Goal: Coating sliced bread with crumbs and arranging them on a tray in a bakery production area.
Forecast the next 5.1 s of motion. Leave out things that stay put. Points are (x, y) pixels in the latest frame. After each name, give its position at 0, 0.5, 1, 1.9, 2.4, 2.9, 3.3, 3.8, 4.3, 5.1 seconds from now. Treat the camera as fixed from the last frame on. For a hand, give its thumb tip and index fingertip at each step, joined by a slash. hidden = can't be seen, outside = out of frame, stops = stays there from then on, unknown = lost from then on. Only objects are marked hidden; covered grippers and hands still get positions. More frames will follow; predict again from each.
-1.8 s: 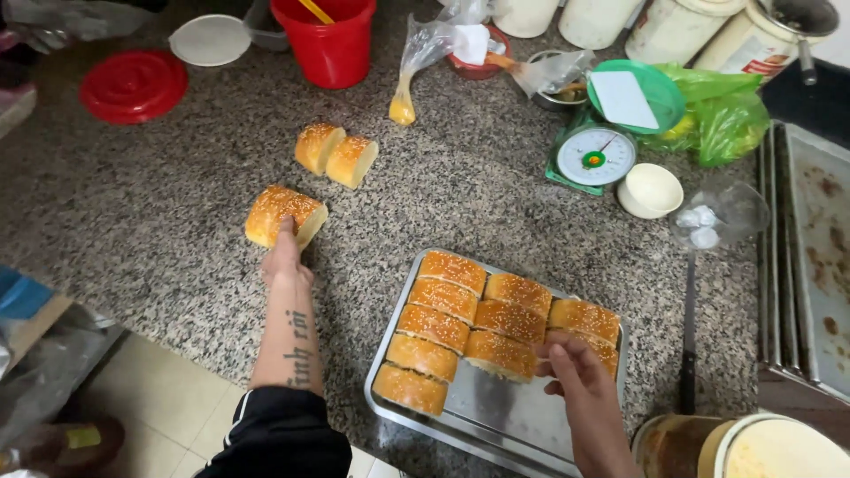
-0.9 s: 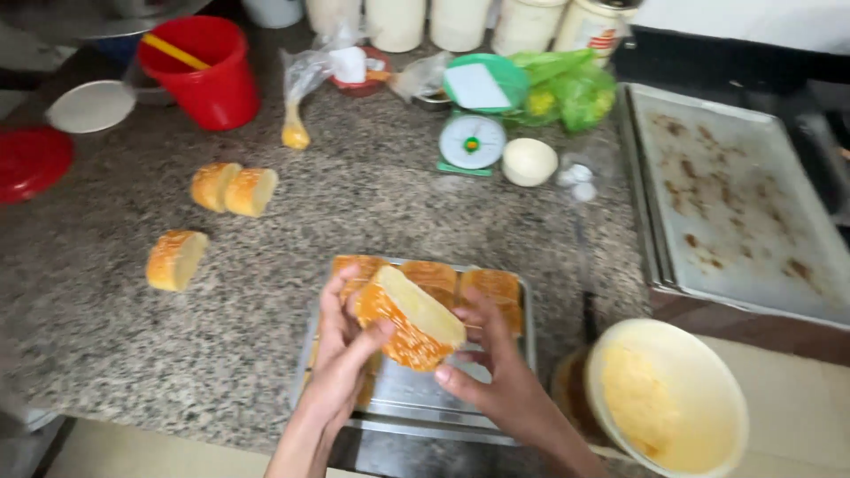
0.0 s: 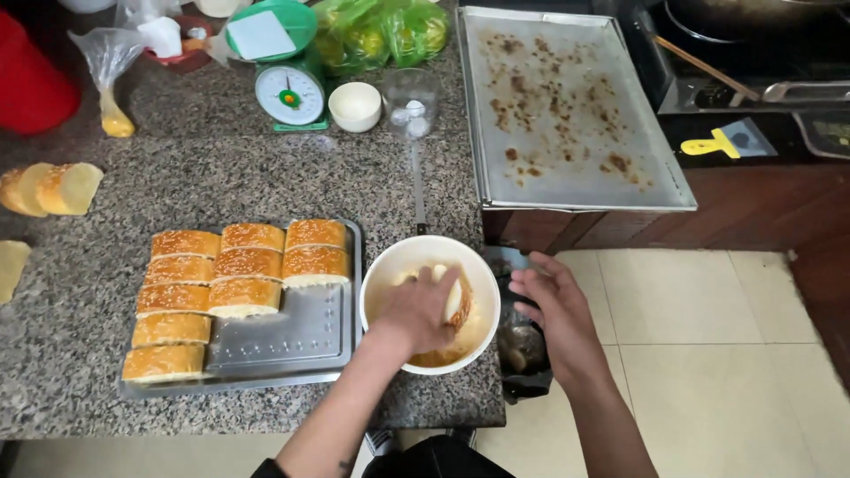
sesame bread slice: (449, 299) (446, 290) (397, 282) (391, 290) (381, 295) (380, 306) (386, 310) (387, 319) (389, 266) (444, 280)
left hand: (450, 337)/(456, 279) (449, 334)/(447, 267) (376, 313)/(384, 232) (363, 319)/(376, 235) (347, 327)/(361, 241) (343, 337)/(364, 249) (353, 338)/(375, 253) (352, 347)/(372, 258) (368, 306)/(347, 232) (448, 329)/(457, 236)
right hand: (531, 272)/(534, 257) (534, 263)/(532, 249) (475, 284)/(467, 268) (442, 300)/(440, 302) (459, 276)/(464, 242) (428, 295)/(413, 296) (433, 290)/(427, 282) (422, 266)/(442, 226) (413, 324)/(425, 269) (500, 260)/(507, 221)

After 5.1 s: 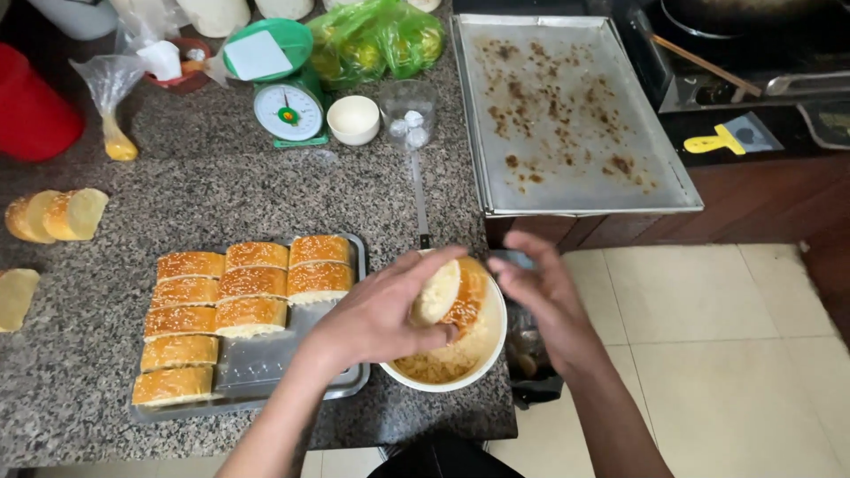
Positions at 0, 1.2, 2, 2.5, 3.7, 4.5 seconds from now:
sesame bread slice: (449, 297) (455, 315) (407, 313) (381, 318) (328, 321) (323, 316)
left hand: (454, 348)/(460, 252) (460, 349)/(466, 296) (386, 340)/(401, 259) (351, 352)/(353, 270) (299, 349)/(292, 328) (257, 356)/(271, 327)
right hand: (504, 274)/(510, 234) (534, 265)/(527, 251) (428, 312)/(435, 293) (464, 323)/(452, 305) (352, 320)/(366, 308) (342, 307)/(367, 293)

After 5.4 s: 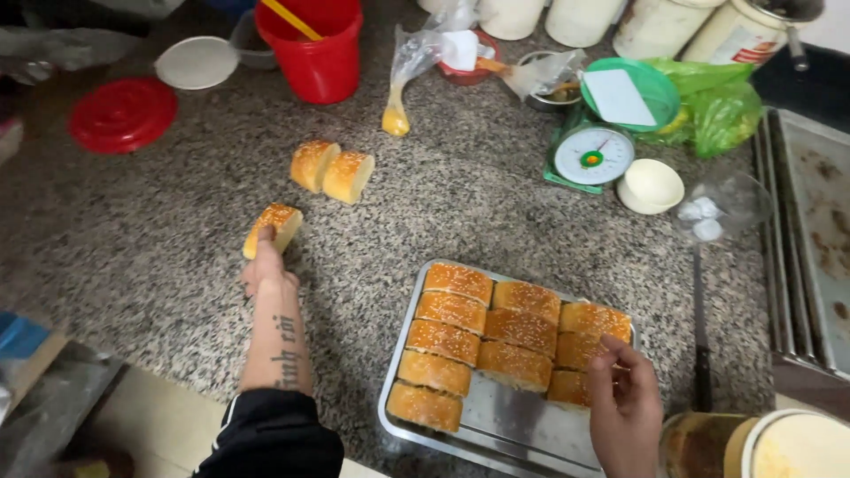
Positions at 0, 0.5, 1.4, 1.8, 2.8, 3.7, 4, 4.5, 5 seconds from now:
sesame bread slice: (272, 231) (336, 253) outside outside outside outside outside outside outside
left hand: (268, 226)/(256, 267) (333, 267)/(290, 241) outside outside/(810, 471) outside outside outside outside/(837, 441) outside
right hand: (601, 357)/(605, 338) (587, 373)/(588, 345) outside outside outside outside outside outside outside

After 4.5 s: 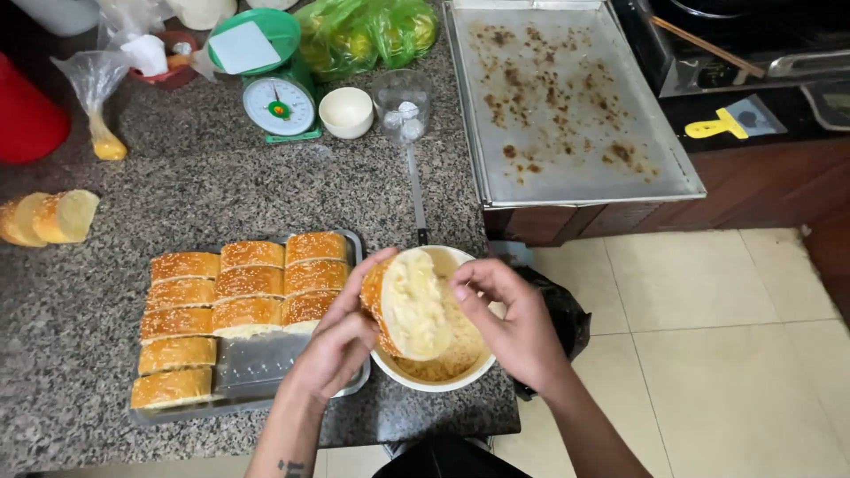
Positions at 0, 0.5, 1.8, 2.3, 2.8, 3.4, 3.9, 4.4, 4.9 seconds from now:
sesame bread slice: (408, 304) (412, 317) (463, 303) (453, 316) (457, 306) (460, 319) (405, 304) (395, 304) (370, 313)
left hand: (375, 339)/(392, 254) (385, 346)/(400, 264) (466, 363)/(469, 230) (457, 358)/(461, 299) (460, 351)/(460, 284) (462, 360)/(461, 303) (379, 345)/(387, 253) (373, 342)/(378, 254) (353, 355)/(353, 263)
right hand: (458, 294)/(454, 285) (433, 296)/(468, 238) (481, 303)/(464, 266) (514, 262)/(520, 237) (529, 260)/(521, 244) (525, 258)/(513, 247) (466, 292)/(455, 277) (446, 318)/(441, 312) (420, 344)/(396, 326)

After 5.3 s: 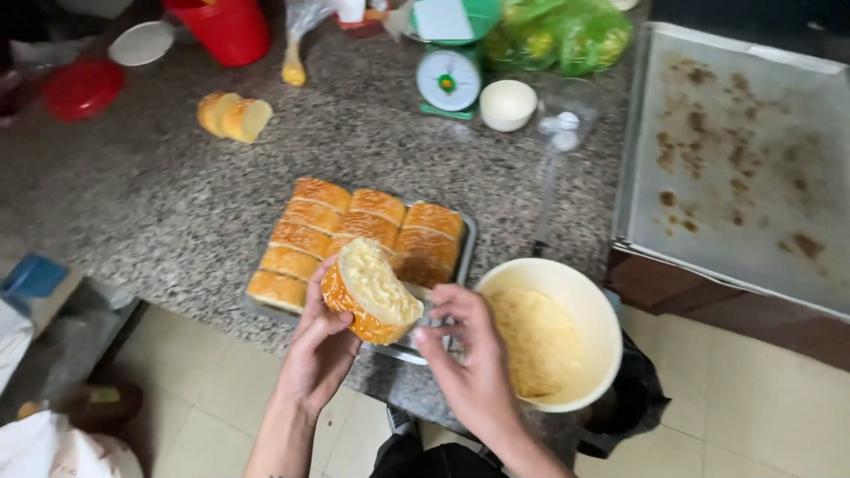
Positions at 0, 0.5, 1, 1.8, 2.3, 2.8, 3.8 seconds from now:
sesame bread slice: (371, 291) (342, 293) (346, 283) stops
thick sesame bread slice: (247, 119) (247, 119) (247, 119) (247, 119) (248, 111) (240, 112) (560, 347)
left hand: (352, 319)/(340, 260) (314, 307)/(315, 287) (318, 297)/(317, 279) (236, 142)/(249, 165) (247, 104)/(239, 147) (246, 123)/(227, 108) (550, 381)/(574, 318)
right hand: (419, 332)/(434, 293) (371, 310)/(374, 308) (374, 295)/(382, 302) (407, 248)/(411, 242) (478, 291)/(485, 281) (427, 258)/(434, 242) (705, 334)/(705, 321)

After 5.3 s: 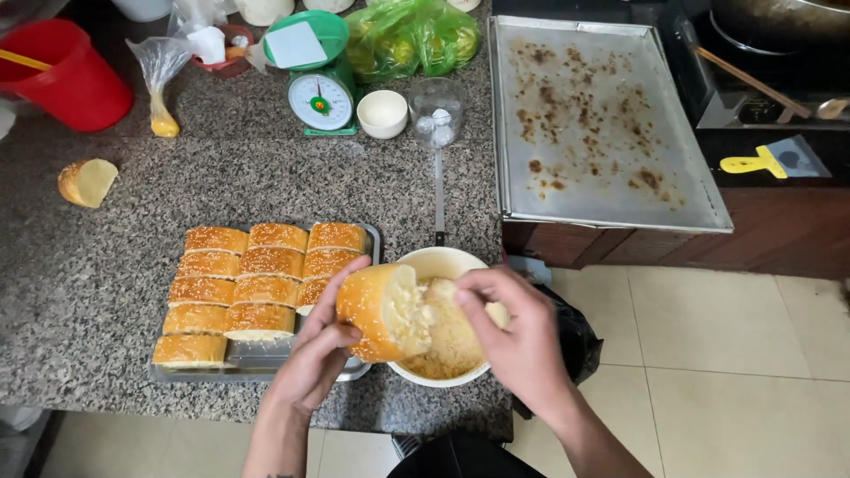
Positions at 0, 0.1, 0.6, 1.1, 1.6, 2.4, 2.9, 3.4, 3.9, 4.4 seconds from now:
thick sesame bread slice: (384, 313) (377, 314) (376, 315) (378, 317) (446, 286) (458, 323) (460, 325) (431, 313) (399, 308) (398, 322)
left hand: (357, 339)/(366, 266) (347, 340)/(357, 265) (345, 339)/(356, 266) (345, 344)/(357, 264) (415, 329)/(408, 286) (452, 353)/(465, 302) (454, 357)/(464, 312) (423, 343)/(435, 264) (378, 341)/(390, 260) (369, 353)/(386, 273)
right hand: (461, 299)/(458, 289) (466, 309)/(461, 305) (453, 321)/(447, 318) (469, 316)/(456, 308) (470, 307)/(474, 252) (531, 271)/(530, 250) (534, 267)/(524, 259) (530, 269)/(518, 258) (424, 351)/(419, 327) (473, 317)/(456, 306)

